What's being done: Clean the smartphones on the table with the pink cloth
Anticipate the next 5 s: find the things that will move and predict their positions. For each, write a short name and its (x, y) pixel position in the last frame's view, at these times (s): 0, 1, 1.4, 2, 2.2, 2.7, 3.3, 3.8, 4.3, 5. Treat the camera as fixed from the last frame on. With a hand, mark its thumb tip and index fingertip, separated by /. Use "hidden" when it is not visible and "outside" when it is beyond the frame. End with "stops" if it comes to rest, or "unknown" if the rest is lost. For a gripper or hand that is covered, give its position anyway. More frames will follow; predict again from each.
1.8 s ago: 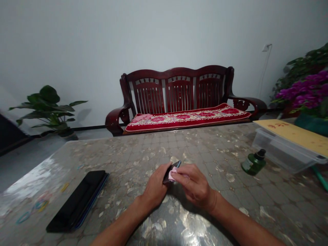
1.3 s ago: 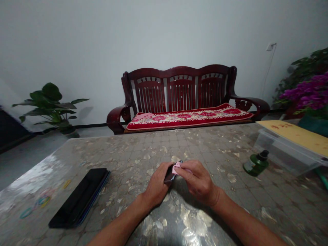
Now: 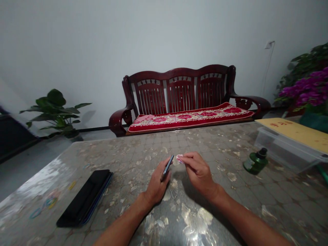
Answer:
blue-backed smartphone: (167, 168) (167, 155) (168, 158) (168, 158) (167, 158) (169, 159) (169, 152) (175, 158) (179, 166) (178, 171)
small pink cloth: (180, 159) (179, 160) (177, 160) (174, 162) (179, 158) (176, 160) (179, 161) (181, 160) (186, 155) (182, 163)
left hand: (171, 171)/(172, 160) (161, 144)/(170, 145) (161, 151)/(168, 148) (160, 154)/(169, 148) (160, 154)/(169, 148) (161, 154)/(169, 148) (166, 146)/(176, 149) (175, 145)/(178, 152) (178, 156)/(178, 153) (175, 165)/(175, 160)
right hand: (188, 163)/(177, 159) (190, 165)/(176, 161) (186, 167)/(173, 161) (184, 167)/(173, 161) (188, 163)/(176, 158) (184, 166)/(174, 160) (188, 166)/(177, 163) (191, 165)/(180, 160) (189, 156)/(184, 154) (185, 164)/(178, 162)

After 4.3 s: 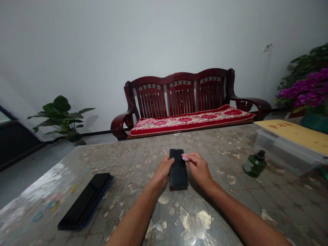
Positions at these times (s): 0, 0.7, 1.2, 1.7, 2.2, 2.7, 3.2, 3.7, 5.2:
blue-backed smartphone: (178, 169) (177, 174) (175, 178) (175, 178) (176, 179) (175, 179) (175, 179) (175, 179) (172, 178)
small pink cloth: (184, 157) (181, 166) (178, 170) (175, 161) (169, 163) (166, 167) (167, 165) (167, 163) (174, 164)
left hand: (177, 159)/(177, 155) (174, 168)/(174, 163) (173, 175)/(171, 171) (172, 198)/(173, 180) (171, 196)/(174, 182) (170, 194)/(174, 186) (170, 194)/(174, 188) (171, 195)/(173, 190) (163, 176)/(168, 173)
right hand: (188, 158)/(182, 157) (184, 167)/(177, 165) (183, 172)/(174, 171) (178, 161)/(176, 164) (171, 163)/(168, 165) (169, 166)/(165, 170) (169, 164)/(166, 168) (170, 163)/(166, 166) (177, 164)/(173, 167)

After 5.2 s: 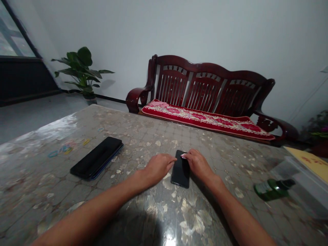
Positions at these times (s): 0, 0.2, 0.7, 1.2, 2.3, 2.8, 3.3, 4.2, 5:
blue-backed smartphone: (181, 169) (181, 169) (181, 169) (175, 162) (180, 162) (178, 162) (178, 162) (178, 162) (181, 162)
small pink cloth: (183, 156) (185, 155) (184, 161) (182, 162) (191, 157) (188, 157) (186, 156) (186, 155) (192, 158)
left hand: (173, 164)/(177, 162) (171, 155)/(181, 151) (178, 160)/(182, 157) (166, 165)/(160, 158) (171, 170)/(174, 159) (167, 168)/(174, 160) (168, 169)/(174, 162) stops
right hand: (187, 157)/(182, 157) (188, 156)/(184, 158) (188, 161)/(182, 162) (187, 163)/(180, 164) (195, 161)/(189, 160) (191, 159)/(186, 159) (189, 157)/(184, 158) (190, 158)/(182, 157) (199, 162)/(189, 160)

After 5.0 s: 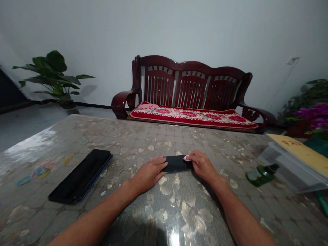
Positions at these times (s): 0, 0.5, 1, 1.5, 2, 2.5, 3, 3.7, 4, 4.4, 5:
small pink cloth: (187, 158) (189, 162) (187, 160) (183, 158) (188, 154) (191, 152) (180, 159) (178, 159) (174, 162) (183, 162) (179, 167)
right hand: (194, 160)/(184, 160) (196, 164)/(187, 164) (193, 162)/(184, 161) (187, 160)/(181, 160) (188, 153)/(186, 156) (191, 150)/(190, 154) (183, 161)/(178, 161) (181, 161)/(175, 161) (179, 164)/(172, 164) (188, 165)/(180, 164) (184, 169)/(176, 168)

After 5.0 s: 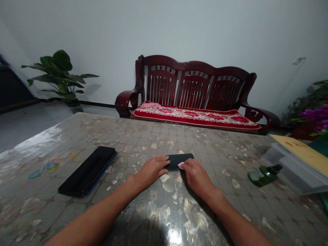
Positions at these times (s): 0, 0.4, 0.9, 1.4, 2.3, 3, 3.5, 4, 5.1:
blue-backed smartphone: (178, 162) (178, 162) (178, 162) (178, 162) (177, 155) (178, 153) (175, 151) (175, 152) (184, 164)
small pink cloth: (181, 165) (188, 163) (184, 164) (186, 160) (187, 151) (180, 151) (195, 146) (197, 149) (195, 151)
left hand: (166, 171)/(170, 163) (167, 171)/(171, 163) (167, 171)/(171, 163) (167, 171)/(171, 164) (167, 160)/(170, 158) (168, 159)/(171, 157) (163, 150)/(165, 152) (165, 155)/(165, 154) (173, 175)/(175, 154)
right hand: (186, 168)/(178, 166) (193, 165)/(185, 164) (188, 165)/(181, 165) (191, 163)/(183, 162) (192, 156)/(184, 152) (184, 155)/(177, 152) (198, 147)/(192, 145) (196, 150)/(193, 148) (199, 154)/(192, 151)

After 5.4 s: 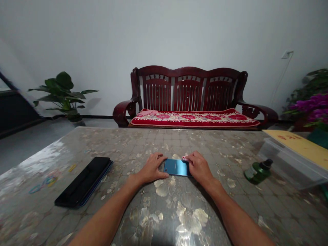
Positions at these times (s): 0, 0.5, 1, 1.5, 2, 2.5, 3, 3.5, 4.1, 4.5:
small pink cloth: (185, 159) (175, 162) (177, 162) (174, 162) (177, 161) (175, 161) (168, 167) (175, 163) (181, 159) (180, 162)
right hand: (191, 160)/(183, 159) (180, 163)/(173, 164) (182, 164)/(175, 164) (179, 164)/(172, 164) (181, 162)/(174, 162) (179, 161)/(173, 163) (173, 168)/(166, 169) (180, 165)/(173, 165) (186, 162)/(179, 162) (186, 163)/(179, 164)

